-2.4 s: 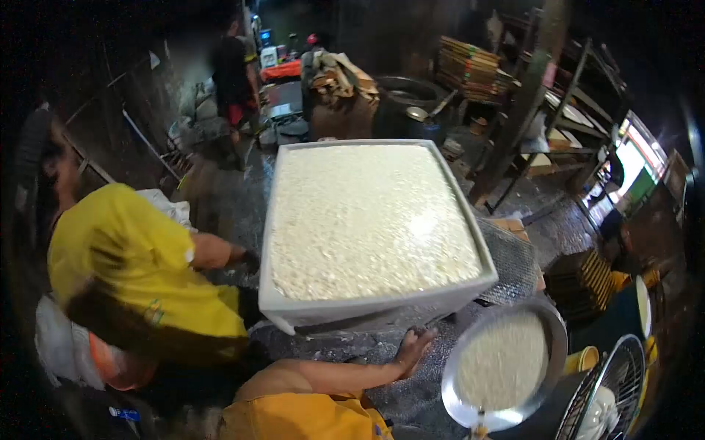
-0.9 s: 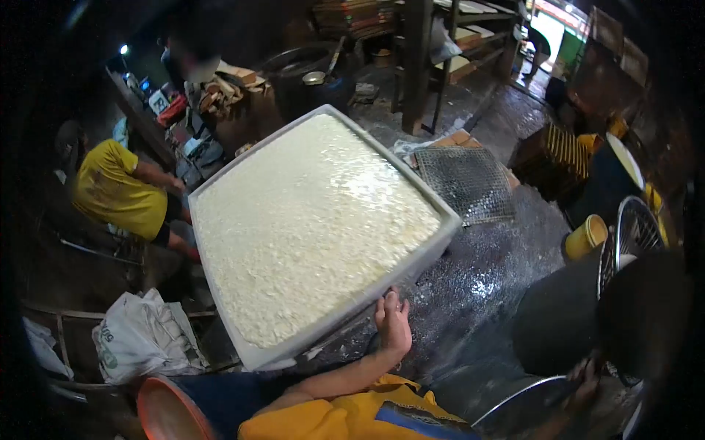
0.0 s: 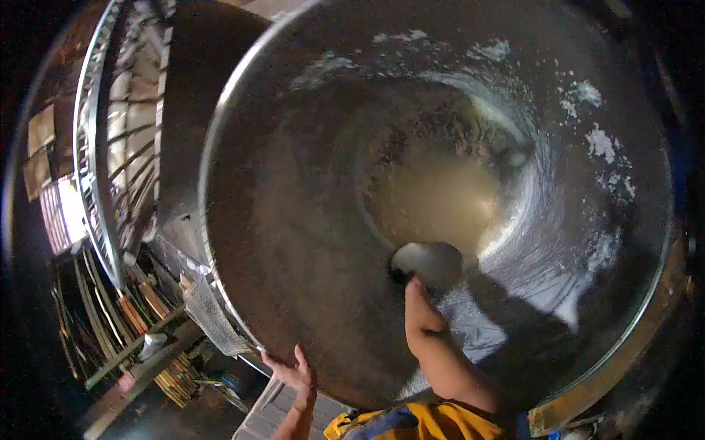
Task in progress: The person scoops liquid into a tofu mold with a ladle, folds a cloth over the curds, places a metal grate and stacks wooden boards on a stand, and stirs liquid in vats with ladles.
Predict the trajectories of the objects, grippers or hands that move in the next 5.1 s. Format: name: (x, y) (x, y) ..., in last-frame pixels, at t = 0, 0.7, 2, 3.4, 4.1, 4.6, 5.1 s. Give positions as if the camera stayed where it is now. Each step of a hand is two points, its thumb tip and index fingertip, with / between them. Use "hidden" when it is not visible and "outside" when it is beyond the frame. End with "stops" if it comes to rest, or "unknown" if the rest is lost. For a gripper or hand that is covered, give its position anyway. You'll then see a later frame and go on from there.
large metal ladle: (427, 265) (456, 139) outside (126, 288) (100, 252) (91, 165) (94, 122)
left hand: (295, 347)/(263, 346) (296, 353)/(263, 350) (400, 420)/(409, 415) (144, 329)/(136, 321) (93, 246)/(94, 243) (78, 173)/(80, 166) (81, 130)/(83, 126)
right hand: (422, 297)/(422, 296) (440, 208)/(442, 206) outside (133, 295)/(135, 295) (90, 249)/(89, 248) (76, 204)/(75, 201) (69, 189)/(71, 190)

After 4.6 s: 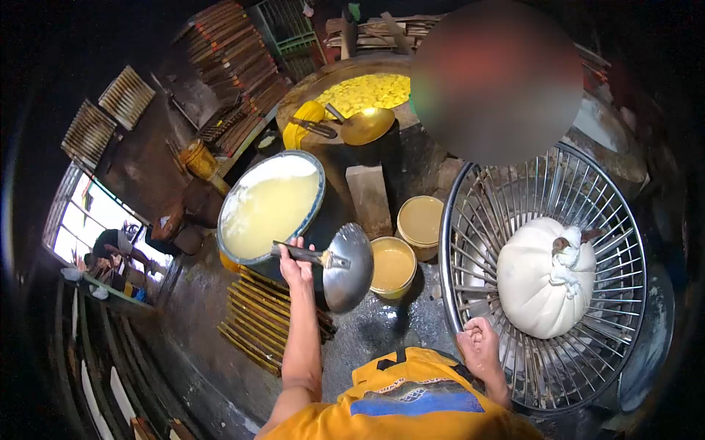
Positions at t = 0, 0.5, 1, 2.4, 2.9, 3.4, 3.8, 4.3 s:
large metal ladle: (345, 267) (326, 195) (329, 189) hidden hidden hidden hidden hidden
left hand: (279, 246)/(288, 240) (274, 177)/(283, 176) (302, 171)/(304, 174) (578, 395)/(584, 380) unknown
right hand: (460, 336)/(466, 331) (473, 300)/(473, 305) (480, 307)/(480, 312) outside unknown

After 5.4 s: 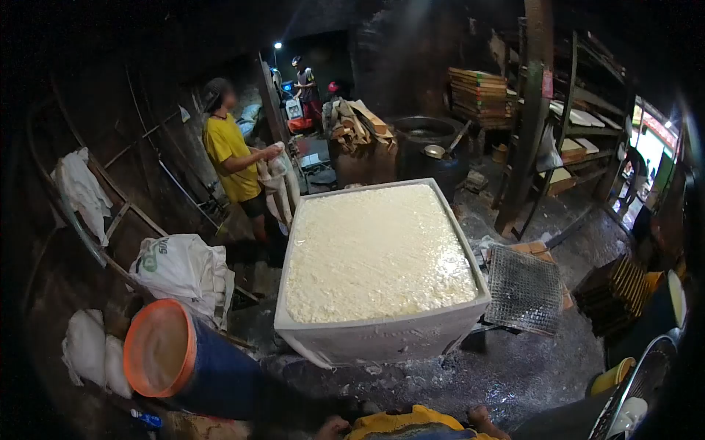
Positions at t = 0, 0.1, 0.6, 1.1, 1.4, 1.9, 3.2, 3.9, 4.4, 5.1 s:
white cheesecloth: (378, 269) (378, 269) (378, 269) (378, 269) (378, 269) (378, 269) (381, 271) (376, 273) (374, 277) (382, 288)
left hand: (348, 423)/(341, 423) (349, 420)/(343, 421) (401, 368)/(404, 354) outside outside (282, 417)/(355, 373) (361, 360)/(367, 357) (358, 358)/(366, 354) (374, 382)/(372, 372) (294, 382)/(304, 376)
right hand: (468, 412)/(471, 414) (472, 420)/(473, 418) (469, 411)/(470, 410) (466, 415)/(469, 414) (463, 413)/(467, 412) (458, 414)/(463, 414) (410, 390)/(410, 386) (383, 384)/(382, 379) (418, 350)/(410, 346) (507, 349)/(498, 346)

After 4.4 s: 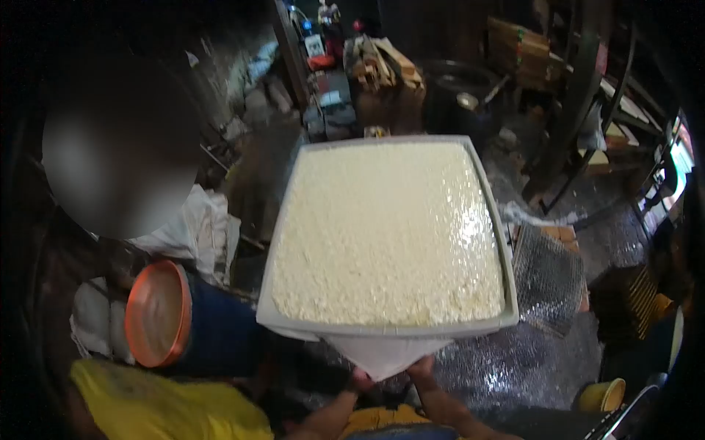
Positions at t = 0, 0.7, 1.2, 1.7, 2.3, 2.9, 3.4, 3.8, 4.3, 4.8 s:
white cheesecloth: (386, 253) (394, 263) (388, 310) (407, 403) (434, 260) (390, 219) (382, 232) (392, 243) stops
left hand: (372, 370)/(372, 357) (290, 356)/(302, 349) (197, 371)/(205, 360) (126, 369)/(87, 358) (86, 194)/(56, 158) (225, 130)/(223, 122) (268, 142)/(266, 144) (292, 162)/(297, 177) (264, 268)/(284, 272) (272, 281)/(288, 284)
right hand: (424, 345)/(415, 339) (517, 355)/(508, 348) (581, 393)/(596, 369) unknown

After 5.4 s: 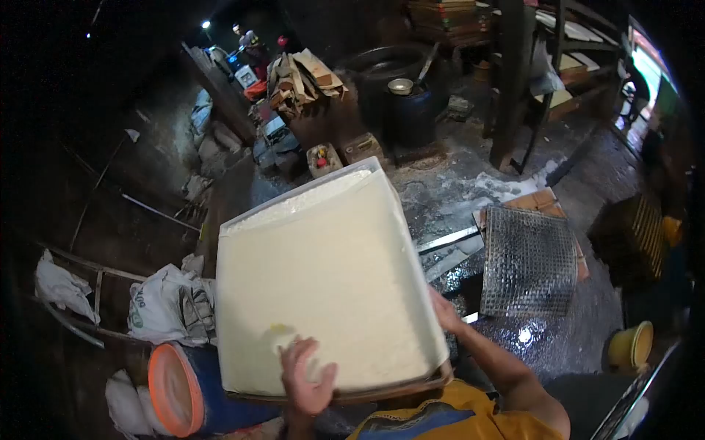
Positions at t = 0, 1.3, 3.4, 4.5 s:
white cheesecloth: (325, 288) (311, 319) hidden (318, 284)
left hand: (329, 367)/(316, 346) (438, 331)/(425, 318) unknown
right hand: (432, 299)/(428, 288) (374, 220)/(372, 220) unknown

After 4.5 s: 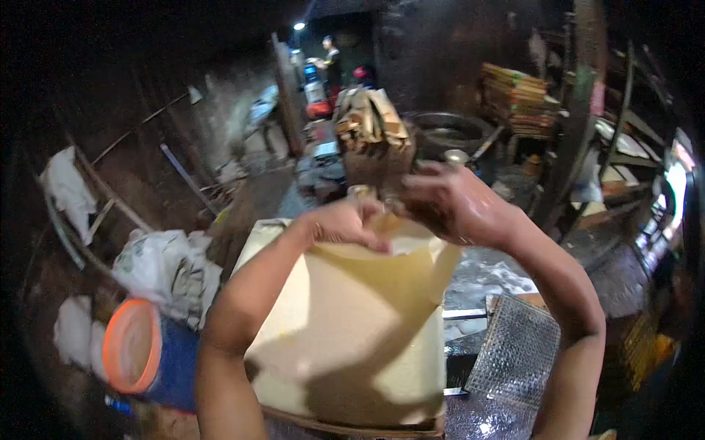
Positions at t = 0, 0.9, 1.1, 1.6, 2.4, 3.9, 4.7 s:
white cheesecloth: (352, 313) (314, 282) (296, 283) (277, 281) (250, 327) (295, 360) (269, 388)
left hand: (389, 251)/(390, 228) (244, 166)/(244, 165) (239, 180)/(236, 180) (193, 196)/(191, 192) (159, 319)/(160, 312) (206, 385)/(206, 379) (168, 388)/(163, 385)
right hand: (413, 211)/(418, 202) (440, 205)/(444, 193) (418, 222)/(430, 198) (490, 200)/(491, 193) (506, 379)/(502, 369) outside/(431, 430) outside

